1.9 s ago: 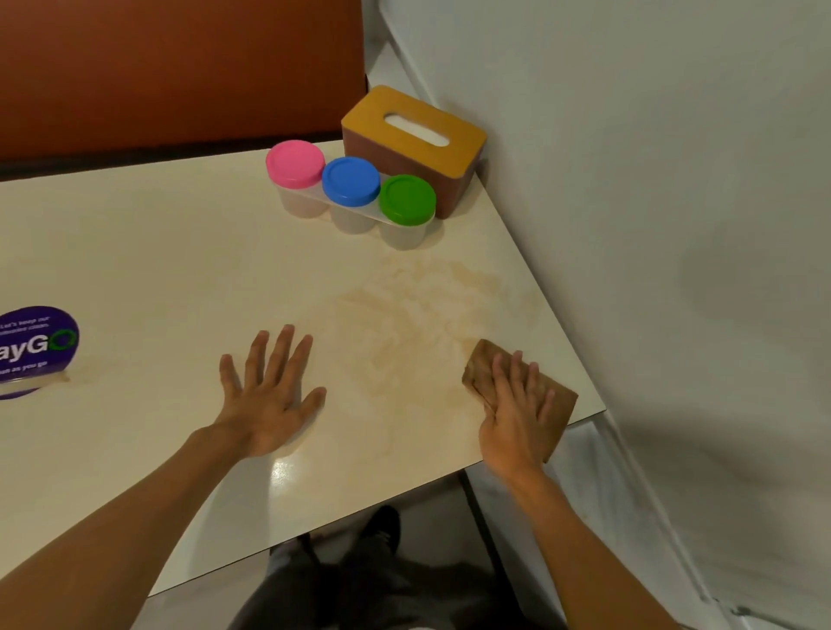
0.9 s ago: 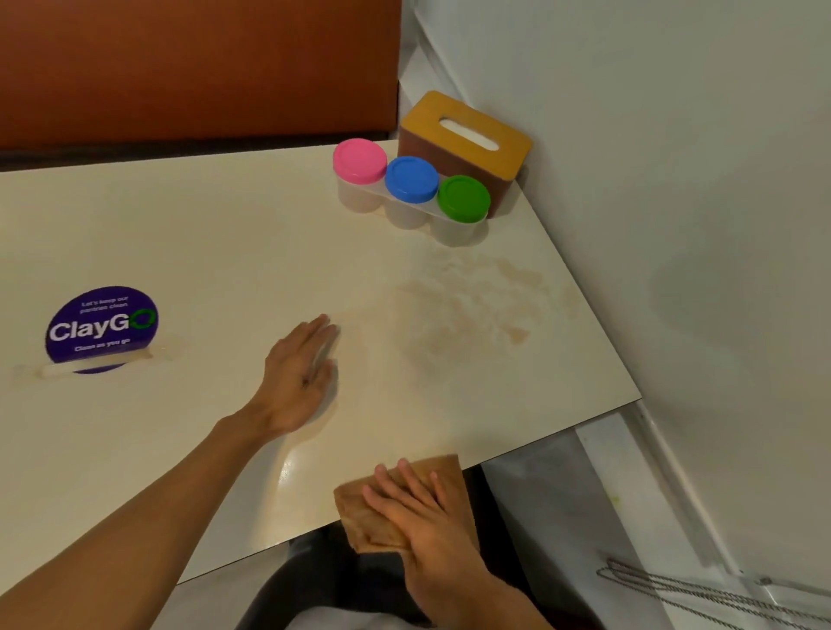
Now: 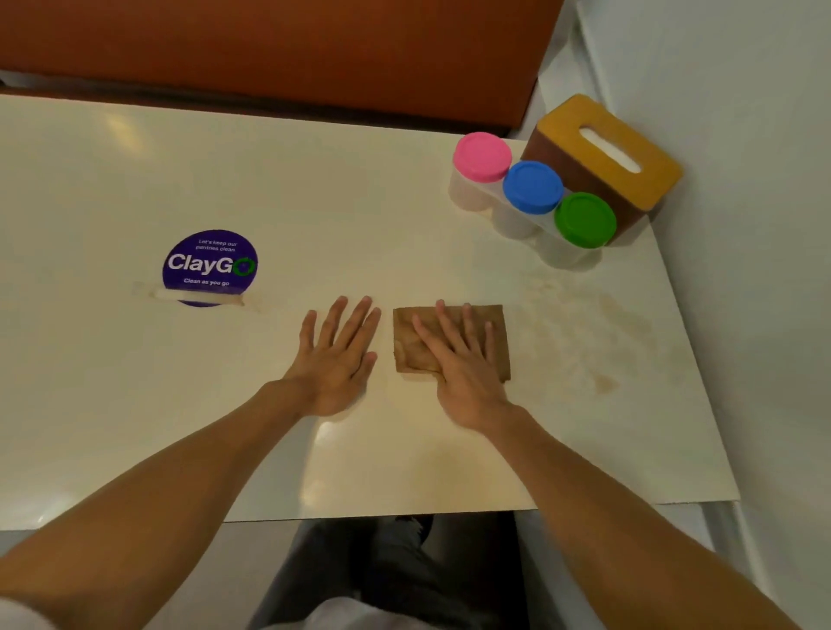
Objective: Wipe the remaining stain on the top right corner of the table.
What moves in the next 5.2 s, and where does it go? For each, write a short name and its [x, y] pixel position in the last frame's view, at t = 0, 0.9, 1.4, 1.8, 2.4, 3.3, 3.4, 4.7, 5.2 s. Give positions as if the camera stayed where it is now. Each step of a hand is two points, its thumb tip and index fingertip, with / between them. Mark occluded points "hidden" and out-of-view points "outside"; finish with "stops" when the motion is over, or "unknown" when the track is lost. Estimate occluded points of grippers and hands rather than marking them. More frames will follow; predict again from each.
brown folded cloth: [451, 342] [515, 487] [657, 399] [568, 409] [510, 400] [674, 303] [659, 320] [514, 332] [455, 253]
left hand: [373, 352]/[375, 306] [375, 354]/[374, 311] [441, 342]/[429, 293] [441, 339]/[429, 291] [433, 342]/[426, 295] [487, 334]/[485, 279] [485, 336]/[486, 281] [536, 363]/[532, 272] [460, 263]/[490, 227]
right hand: [444, 366]/[420, 312] [531, 497]/[497, 462] [630, 411]/[649, 361] [524, 426]/[561, 371] [496, 404]/[490, 363] [684, 323]/[659, 269] [665, 347]/[640, 289] [520, 290]/[491, 274] [600, 355]/[592, 332]

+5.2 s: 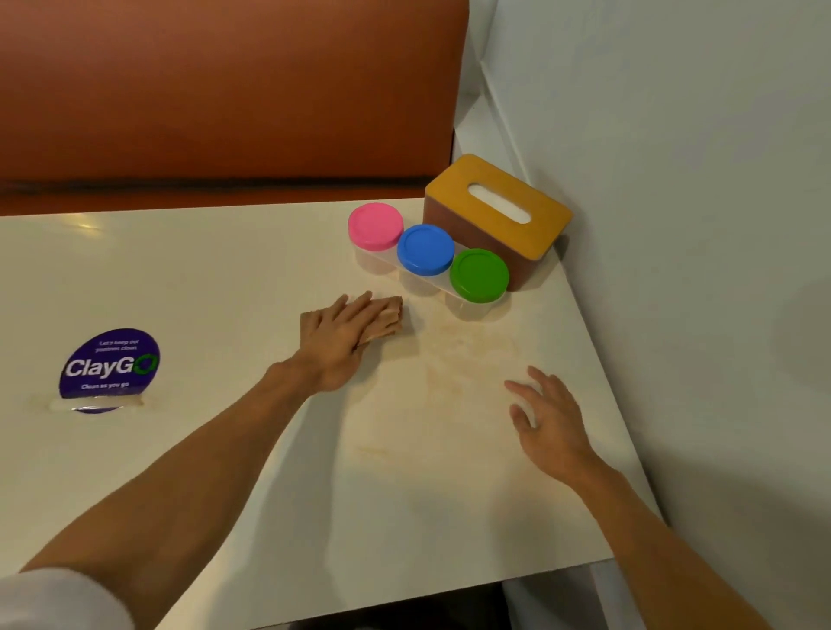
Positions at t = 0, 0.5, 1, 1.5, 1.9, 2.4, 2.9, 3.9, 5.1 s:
brown folded cloth: [353, 325] [383, 450] [390, 347] [415, 356] [452, 441] [482, 425] [540, 373] [386, 465] [396, 571]
left hand: [360, 333]/[385, 295] [402, 485]/[417, 425] [396, 353]/[406, 351] [436, 373]/[439, 326] [466, 480]/[480, 422] [480, 435]/[499, 408] [535, 387]/[565, 369] [369, 506]/[419, 451] outside/[420, 556]
right hand: [513, 407]/[505, 383] [509, 408]/[502, 383] [529, 404]/[532, 362] [526, 402]/[530, 360] [528, 402]/[530, 359] [528, 401]/[530, 359] [541, 409]/[577, 361] [560, 424]/[588, 381] [495, 474]/[495, 435]

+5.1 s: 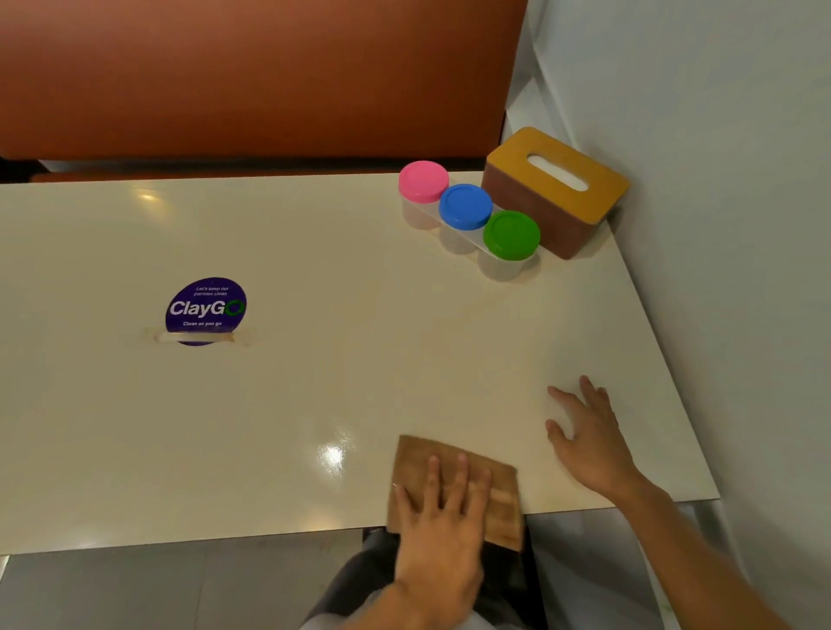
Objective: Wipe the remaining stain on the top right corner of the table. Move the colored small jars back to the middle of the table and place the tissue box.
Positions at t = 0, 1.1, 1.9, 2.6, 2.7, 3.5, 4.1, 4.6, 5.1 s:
brown folded cloth: [456, 494] [593, 316] [593, 308] stops
set of three jars with pink, blue and green lids: [464, 218] [464, 218] [464, 218] [463, 226] [464, 230] [314, 223] [222, 200] [230, 194] [233, 199]
left hand: [468, 585]/[478, 483] [590, 306]/[579, 280] [504, 216]/[518, 210] [431, 179]/[409, 161] [428, 184]/[407, 165] [233, 190]/[210, 193] [133, 166]/[119, 168] [144, 163]/[138, 171] [151, 163]/[144, 175]
right hand: [548, 421]/[548, 387] [623, 297]/[627, 292] [578, 249]/[574, 236] [517, 224]/[533, 232] [519, 226]/[532, 233] [382, 187]/[387, 196] [264, 165]/[279, 175] [262, 153]/[267, 160] [263, 157]/[276, 169]

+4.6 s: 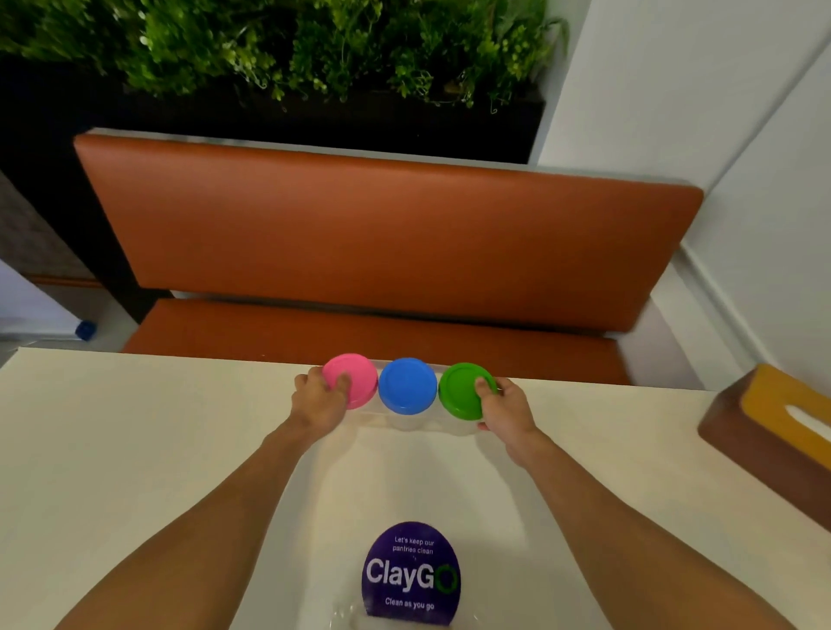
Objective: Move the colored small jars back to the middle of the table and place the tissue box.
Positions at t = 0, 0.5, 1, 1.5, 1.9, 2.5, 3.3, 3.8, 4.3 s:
set of three jars with pink, blue and green lids: [408, 392] [406, 394] [399, 394] [390, 394] stops
brown tissue box with yellow lid: [783, 439] [783, 439] [783, 439] [783, 439] [783, 439] [792, 447] [764, 425] [756, 449] [767, 448]
left hand: [347, 373]/[328, 371] [352, 372]/[329, 372] [351, 374]/[330, 349] [580, 464]/[578, 440] [794, 506]/[752, 472] outside/[779, 430] [786, 396]/[733, 377] [792, 417]/[724, 400] [784, 447]/[731, 433]
right hand: [478, 376]/[477, 380] [476, 378]/[476, 382] [529, 420]/[516, 417] [758, 516]/[734, 512] outside [829, 400]/[807, 402] outside/[814, 402] outside/[810, 422] outside

